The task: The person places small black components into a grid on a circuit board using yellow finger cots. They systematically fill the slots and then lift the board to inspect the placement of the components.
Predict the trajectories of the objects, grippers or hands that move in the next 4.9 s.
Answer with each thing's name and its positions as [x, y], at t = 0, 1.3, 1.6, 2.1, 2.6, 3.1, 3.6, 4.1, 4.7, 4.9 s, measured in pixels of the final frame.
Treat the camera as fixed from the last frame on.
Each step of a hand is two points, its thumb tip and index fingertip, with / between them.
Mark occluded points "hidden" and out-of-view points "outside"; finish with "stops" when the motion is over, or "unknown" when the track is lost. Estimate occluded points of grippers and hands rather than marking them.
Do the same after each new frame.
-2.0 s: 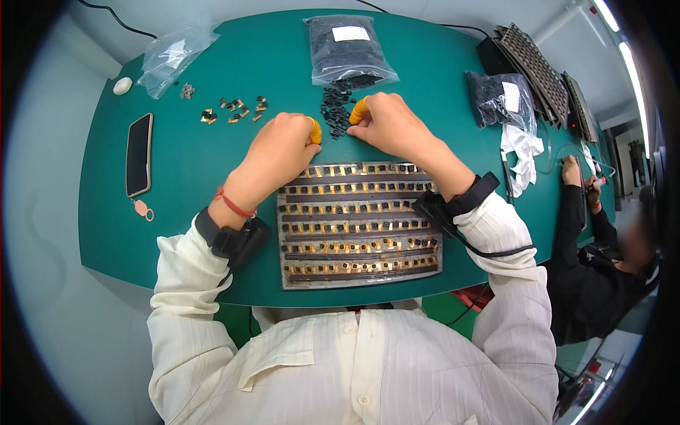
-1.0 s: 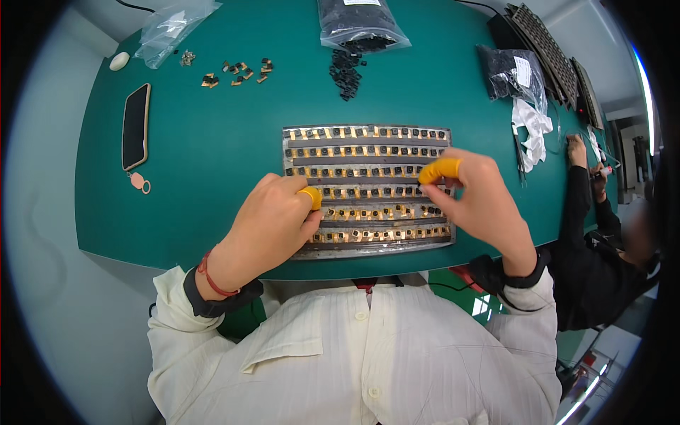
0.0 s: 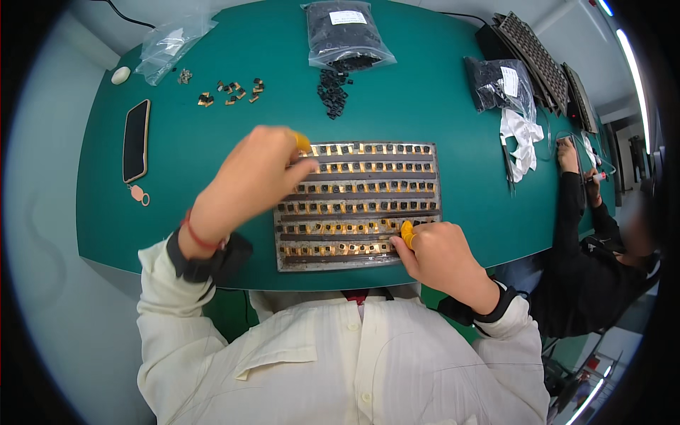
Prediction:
small black square component: hidden [337, 121] [336, 121] [403, 216] [393, 224] [386, 237] hidden hidden hidden hidden
small black square component: hidden hidden [306, 124] [304, 121] [303, 184] [323, 226] hidden hidden hidden hidden
left hand: [312, 164]/[298, 154] [305, 126]/[298, 121] [296, 122]/[294, 113] [304, 121]/[299, 116] [300, 189]/[295, 181] [318, 231]/[315, 225] [325, 254]/[297, 253] [327, 191]/[310, 181] [318, 132]/[310, 126] [303, 121]/[299, 113]
right hand: [394, 242]/[418, 253] [345, 125]/[345, 115] [344, 123]/[347, 117] [410, 221]/[416, 214] [400, 230]/[408, 228] [392, 240]/[411, 245] [351, 129]/[358, 117] [354, 119]/[355, 111] [349, 124]/[359, 118] [347, 124]/[354, 118]

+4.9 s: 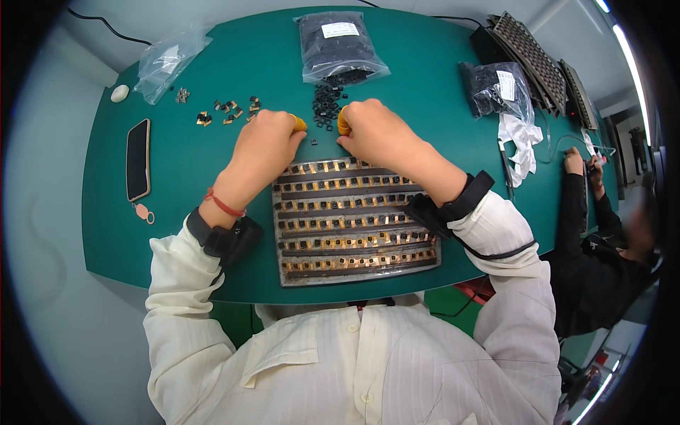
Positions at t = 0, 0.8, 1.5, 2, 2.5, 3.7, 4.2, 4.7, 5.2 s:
small black square component: [340, 136] [389, 234] hidden hidden hidden hidden hidden hidden hidden
small black square component: hidden hidden hidden hidden [336, 136] [346, 146] [368, 239] [363, 250] hidden
left hand: [300, 137]/[296, 130] [311, 145]/[304, 142] [330, 248]/[324, 239] [340, 269]/[313, 267] [308, 142]/[293, 132] [312, 134]/[309, 129] [317, 151]/[309, 143] [341, 249]/[334, 242] [345, 268]/[320, 260]
right hand: [343, 138]/[350, 132] [397, 235]/[399, 229] [376, 256]/[394, 262] [360, 154]/[366, 142] [340, 136]/[346, 128] [352, 148]/[356, 142] [375, 244]/[384, 238] [367, 258]/[391, 260] [337, 131]/[347, 119]

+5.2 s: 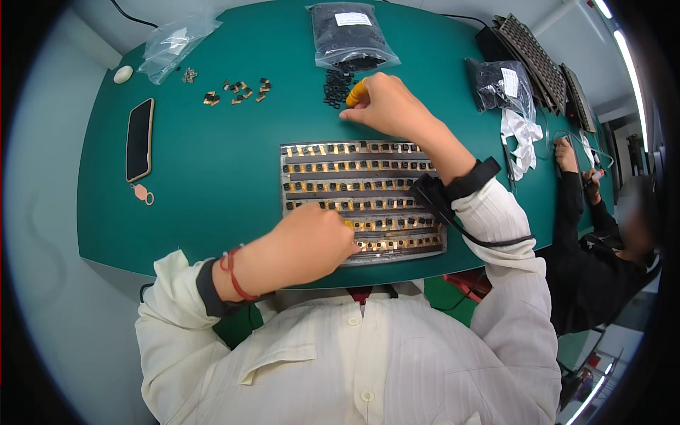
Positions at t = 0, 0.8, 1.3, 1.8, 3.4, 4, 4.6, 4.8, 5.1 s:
small black square component: hidden [358, 119] [345, 114] [383, 194] hidden hidden hidden hidden hidden
left hand: [351, 253]/[325, 244] [319, 103]/[313, 97] [333, 168]/[328, 158] [353, 233]/[347, 227] [302, 102]/[290, 103] [321, 112]/[318, 107] [322, 127]/[321, 119] [318, 129]/[315, 115] [332, 129]/[322, 115]
right hand: [345, 116]/[355, 105] [363, 119]/[363, 112] [352, 115]/[352, 109] [392, 197]/[398, 191] [393, 205]/[405, 204] [416, 150]/[419, 146] [368, 128]/[369, 120] [375, 128]/[370, 121] [384, 130]/[382, 121]

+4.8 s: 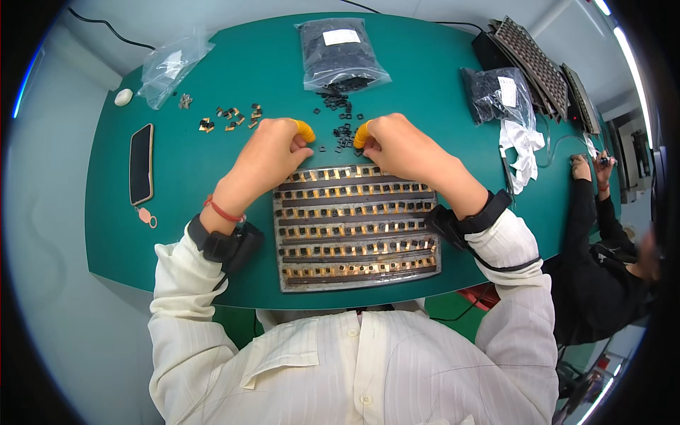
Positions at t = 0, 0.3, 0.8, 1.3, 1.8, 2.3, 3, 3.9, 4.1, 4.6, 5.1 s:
small black square component: hidden [371, 149] [355, 151] [377, 153] [433, 247] [428, 258] hidden hidden hidden hidden hidden
small black square component: hidden hidden hidden hidden hidden hidden hidden hidden [370, 137] [361, 144] [381, 168]
left hand: [311, 152]/[309, 138] [326, 152]/[316, 137] [315, 143]/[305, 139] [288, 231]/[286, 220] [282, 274]/[277, 267] [288, 284]/[259, 291] [339, 150]/[324, 141] [322, 151]/[322, 139] [325, 149]/[322, 139] [303, 197]/[299, 186] [299, 277]/[293, 266]
right hand: [368, 149]/[364, 141] [378, 150]/[376, 141] [361, 152]/[365, 146] [384, 157]/[386, 148] [440, 253]/[442, 242] [433, 264]/[438, 257] [432, 249]/[440, 243] [358, 146]/[359, 138] [374, 139]/[374, 132] [366, 146]/[371, 138] [390, 173]/[390, 163]

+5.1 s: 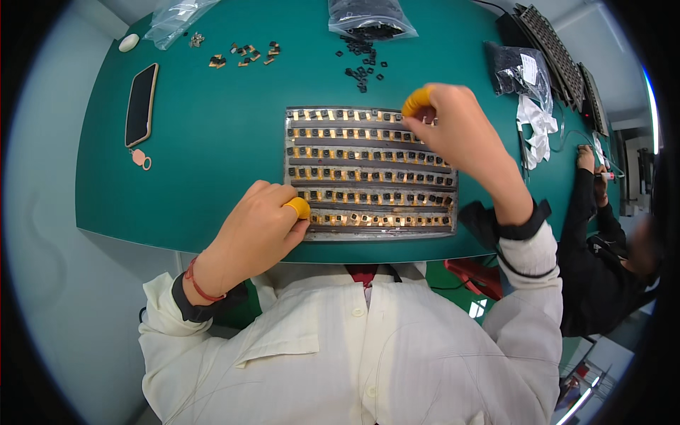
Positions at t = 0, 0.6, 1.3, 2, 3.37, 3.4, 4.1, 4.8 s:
small black square component: [404, 117] [435, 221] [434, 217] hidden hidden hidden hidden hidden
small black square component: hidden hidden hidden hidden [377, 88] [376, 89] [432, 217] [425, 229]
left hand: [304, 226]/[299, 214] [311, 246]/[277, 245] [351, 93]/[338, 82] [341, 86]/[333, 82] [337, 102]/[329, 96] [334, 109]/[326, 103] [316, 238]/[303, 235] [335, 115]/[325, 100]
right hand: [413, 122]/[413, 113] [441, 227]/[443, 218] [442, 239]/[445, 237] [446, 216]/[454, 212] [379, 92]/[383, 85] [380, 91]/[384, 86] [437, 223]/[442, 214] [422, 239]/[447, 248]

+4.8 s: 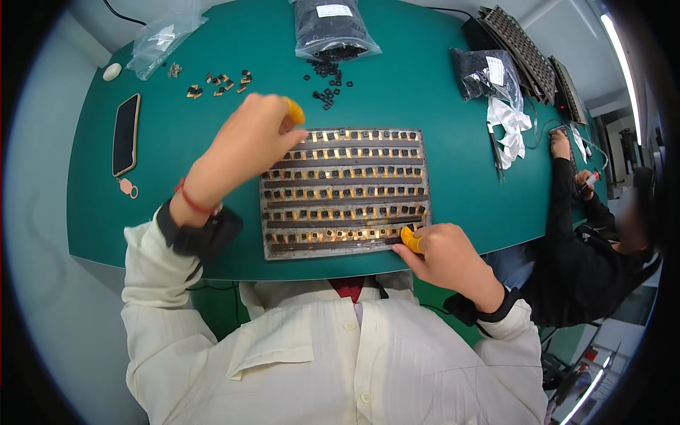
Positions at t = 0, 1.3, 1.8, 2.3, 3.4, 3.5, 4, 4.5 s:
small black square component: hidden [330, 108] [340, 123] [394, 232] hidden hidden hidden hidden
left hand: [305, 138]/[295, 124] [292, 124]/[285, 116] [301, 237]/[296, 228] [316, 265]/[288, 266] [312, 114]/[301, 109] [304, 109]/[295, 104] [312, 111]/[297, 106] [306, 167]/[300, 161]
right hand: [400, 249]/[425, 255] [335, 112]/[338, 102] [349, 126]/[351, 116] [401, 238]/[405, 230] [338, 107]/[342, 94] [329, 103]/[335, 91] [348, 105]/[349, 98] [335, 113]/[338, 104]

